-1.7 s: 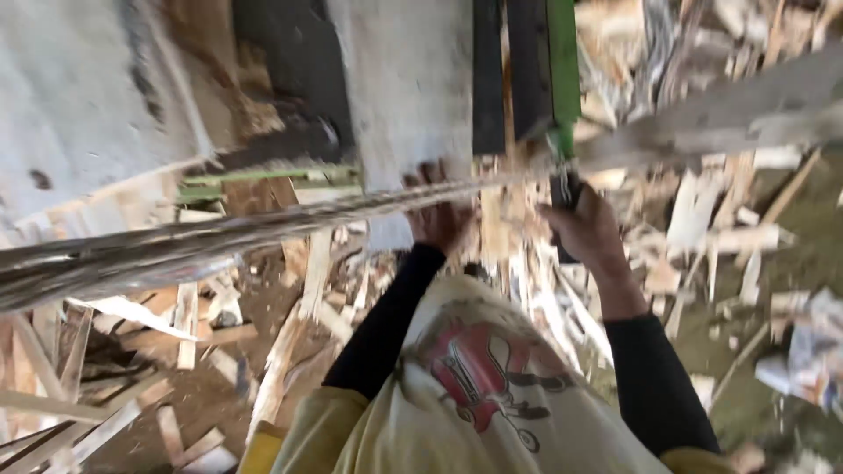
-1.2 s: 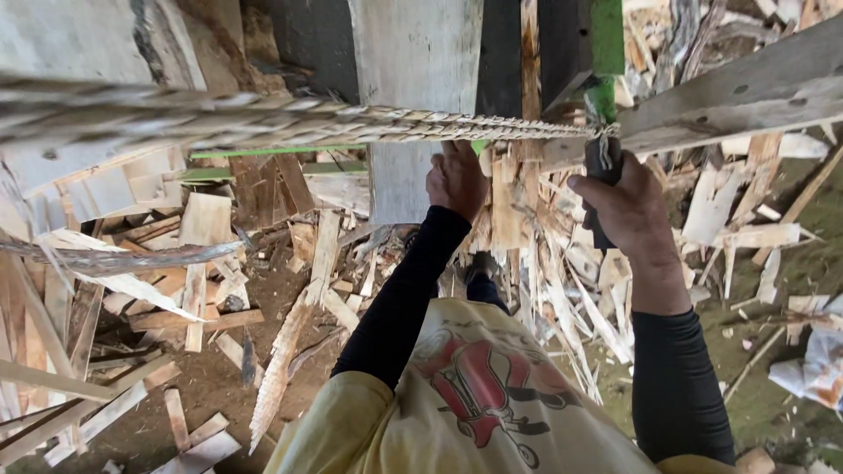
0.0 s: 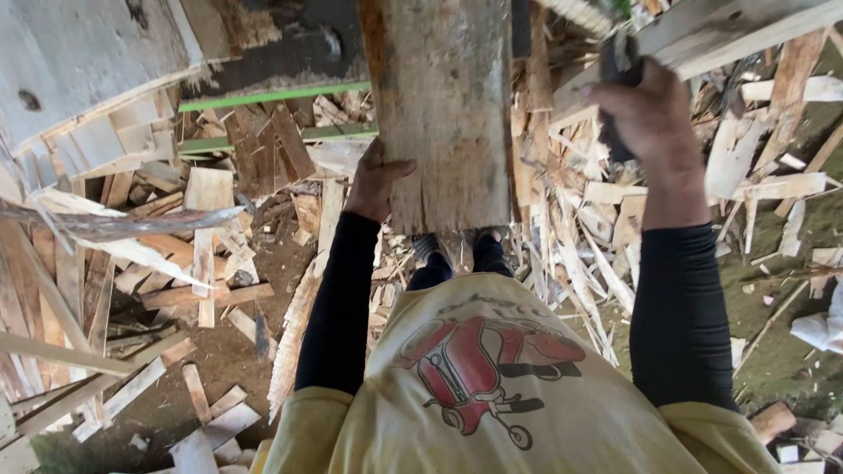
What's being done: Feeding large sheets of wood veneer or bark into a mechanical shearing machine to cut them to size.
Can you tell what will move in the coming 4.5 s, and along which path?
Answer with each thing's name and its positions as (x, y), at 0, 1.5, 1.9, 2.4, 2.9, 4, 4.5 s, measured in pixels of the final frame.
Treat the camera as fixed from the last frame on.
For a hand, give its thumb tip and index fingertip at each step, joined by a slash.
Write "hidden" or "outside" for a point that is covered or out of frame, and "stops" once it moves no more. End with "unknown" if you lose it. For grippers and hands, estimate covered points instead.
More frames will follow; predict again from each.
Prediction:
green shear blade lever with black handle: (616, 46) outside outside outside outside outside outside
veneer sheets with rusty edge: (441, 99) (431, 40) outside outside outside outside outside
left hand: (413, 167)/(401, 131) (417, 151)/(417, 141) (427, 149)/(417, 135) (423, 134)/(389, 127) (409, 94)/(378, 88) (386, 51)/(403, 47) (399, 93)/(387, 88)
right hand: (585, 91)/(606, 81) (579, 83)/(590, 62) (567, 80)/(583, 58) (594, 57)/(604, 42) (574, 58)/(586, 46) (536, 111)/(545, 103) (550, 104)/(567, 98)

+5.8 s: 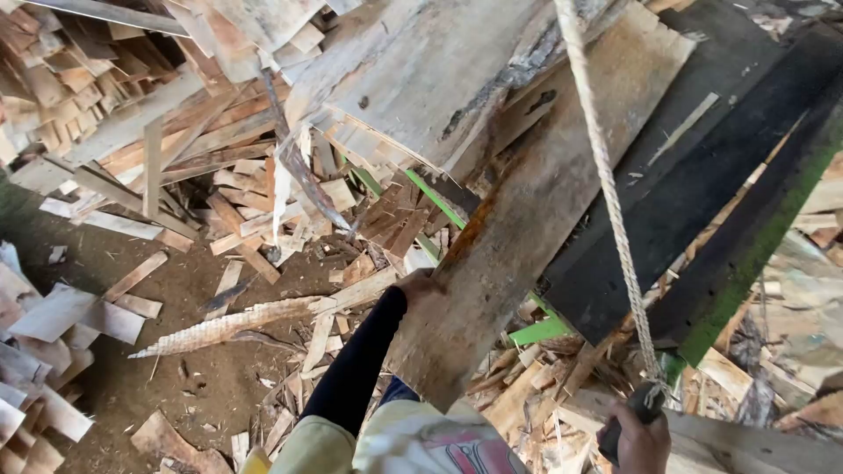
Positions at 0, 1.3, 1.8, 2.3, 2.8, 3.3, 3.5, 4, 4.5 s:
green shear blade lever with black handle: (757, 230) hidden hidden (710, 284) (723, 251) (731, 235) (721, 234) (724, 236) hidden
veneer sheets with rusty edge: (540, 198) outside outside stops
wide veneer sheet with dark bark streak: (428, 66) (428, 66) (428, 66) (411, 56) (426, 61) (426, 47) (426, 47) (434, 55) (418, 46)
left hand: (446, 292)/(445, 272) (266, 51)/(255, 50) (380, 184)/(386, 186) (405, 169)/(404, 167) (401, 155)/(403, 161) (406, 152)/(373, 137) (429, 172)/(408, 138) (428, 163)/(427, 151) (425, 110)/(431, 108)

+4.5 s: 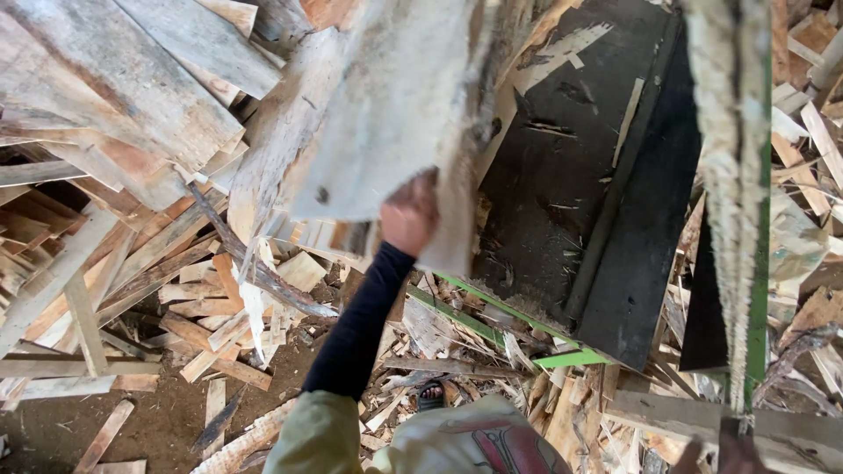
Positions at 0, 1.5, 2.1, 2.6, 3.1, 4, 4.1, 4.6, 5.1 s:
green shear blade lever with black handle: hidden (734, 222) (734, 222) (734, 222) (734, 222) (734, 222) (734, 222) (734, 222) (752, 232)
wide veneer sheet with dark bark streak: (395, 112) (498, 174) (502, 187) (518, 162) (518, 162) (442, 141) (420, 171) stops
curved tapering veneer sheet: hidden (296, 191) (304, 192) (382, 213) (452, 214) (575, 226) (578, 226) (580, 233) (584, 247)
left hand: (428, 179)/(433, 174) (143, 305)/(152, 280) (200, 317)/(192, 281) (318, 425)/(312, 407) (386, 441)/(371, 399) (360, 299)/(346, 291) (362, 310)/(361, 317) (452, 360)/(449, 348) (474, 355)/(471, 335)

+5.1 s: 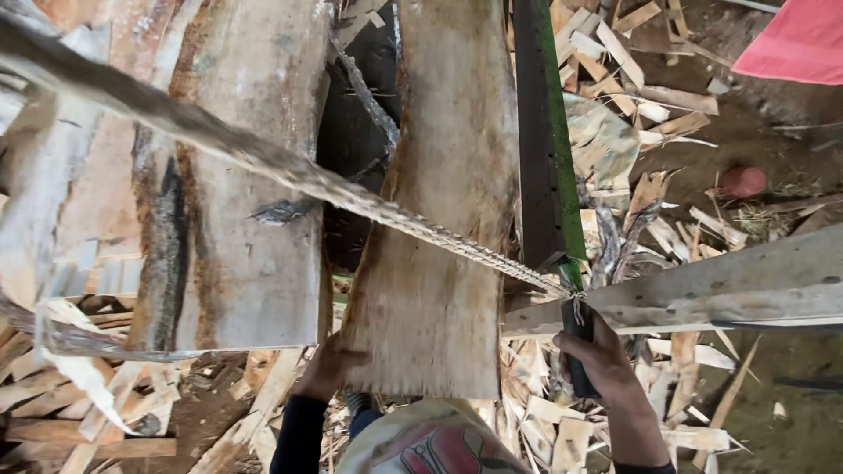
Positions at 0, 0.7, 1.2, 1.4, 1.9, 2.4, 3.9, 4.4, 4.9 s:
green shear blade lever with black handle: (547, 138) (519, 141) (511, 134) (517, 135) (506, 149) (527, 138) (544, 135) (553, 130) (552, 121)
curved tapering veneer sheet: (441, 198) (429, 174) (435, 159) (442, 159) (432, 133) (426, 142) (439, 175) (451, 204) (465, 173)
left hand: (368, 348)/(364, 328) (373, 275)/(361, 263) (379, 275)/(376, 271) (377, 271)/(377, 269) (383, 217)/(383, 209) (356, 267)/(361, 256) (382, 323)/(387, 310) (392, 383)/(389, 351) (399, 307)/(405, 294)
right hand: (554, 335)/(560, 313) (550, 314)/(554, 294) (527, 316)/(540, 297) (528, 320)/(539, 303) (511, 331)/(525, 314) (538, 331)/(546, 321) (526, 356)/(537, 335) (566, 341)/(567, 331) (568, 325)/(573, 318)

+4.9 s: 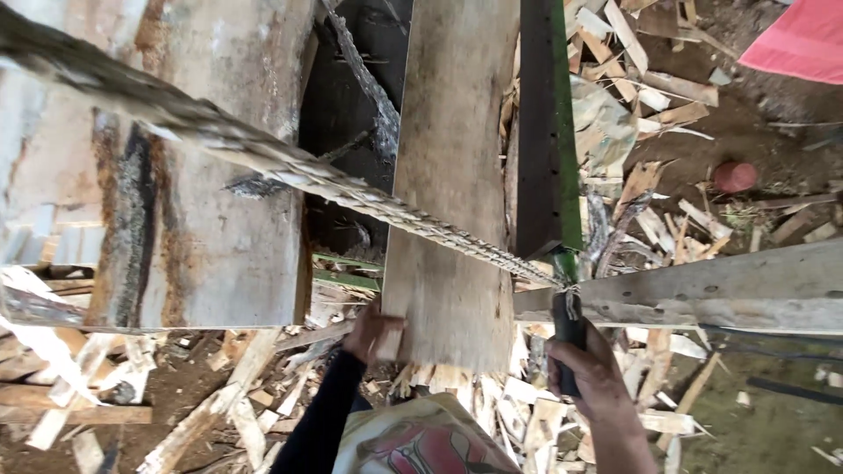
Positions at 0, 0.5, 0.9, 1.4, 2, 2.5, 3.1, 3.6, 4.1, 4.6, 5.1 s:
green shear blade lever with black handle: (547, 132) (528, 150) (533, 143) (502, 160) (518, 158) stops
wide veneer sheet with dark bark streak: (211, 151) (211, 151) (211, 151) (211, 151) (211, 151) (211, 151) (211, 151) (155, 172) (151, 184) (170, 156) (216, 145)
curved tapering veneer sheet: (454, 178) (458, 171) (450, 161) (439, 154) (439, 178) (295, 137) outside stops
short dark bark strip: (283, 175) (283, 175) (283, 175) (283, 175) (283, 175) (283, 175) (283, 175) (283, 175) (283, 175) (257, 211) hidden
left hand: (381, 309)/(389, 295) (413, 289)/(414, 279) (409, 268)/(401, 256) (403, 259)/(404, 243) (391, 280)/(396, 275) (284, 360)/(279, 356) (15, 322)/outside (165, 370)/(181, 366) (155, 363)/(180, 345) (165, 365)/(190, 361) (245, 392)/(235, 362)
right hand: (550, 343)/(555, 335) (528, 340)/(537, 324) (546, 341)/(558, 330) (485, 353)/(503, 342) (469, 377)/(469, 354) (414, 375)/(409, 351) (147, 336)/(136, 288) (307, 338)/(336, 306) (280, 345)/(295, 287) (303, 203)/(314, 205) (363, 169)/(403, 141)

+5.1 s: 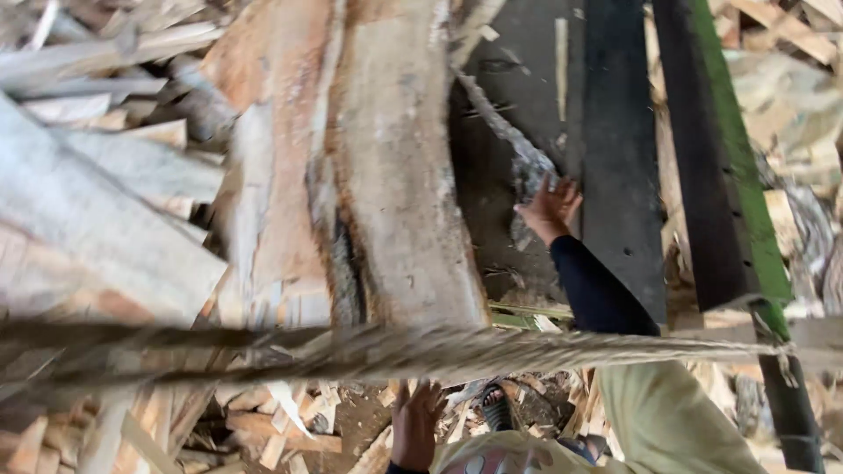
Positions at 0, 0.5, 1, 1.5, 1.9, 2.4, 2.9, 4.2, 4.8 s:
wide veneer sheet with dark bark streak: (395, 171) (395, 171) (395, 171) (395, 171) (395, 171) (395, 171) (409, 217) (418, 226) (429, 222)
long grey bark strip: (520, 151) (535, 159) (537, 170) (517, 253) (743, 117) hidden hidden hidden hidden
left hand: (432, 409)/(420, 382) (447, 329)/(406, 304) (496, 348)/(449, 309) (489, 356)/(463, 314) (465, 349)/(430, 324) (429, 342)/(382, 327) (403, 338)/(363, 327) (395, 361)/(385, 349) (415, 347)/(407, 339)
right hand: (516, 204)/(553, 174) (545, 200)/(559, 186) (530, 208)/(549, 176) (511, 282)/(537, 259) (780, 186)/(742, 145) (469, 399)/(456, 341) (461, 390)/(464, 345) (510, 341)/(521, 329) (556, 305)/(557, 300)

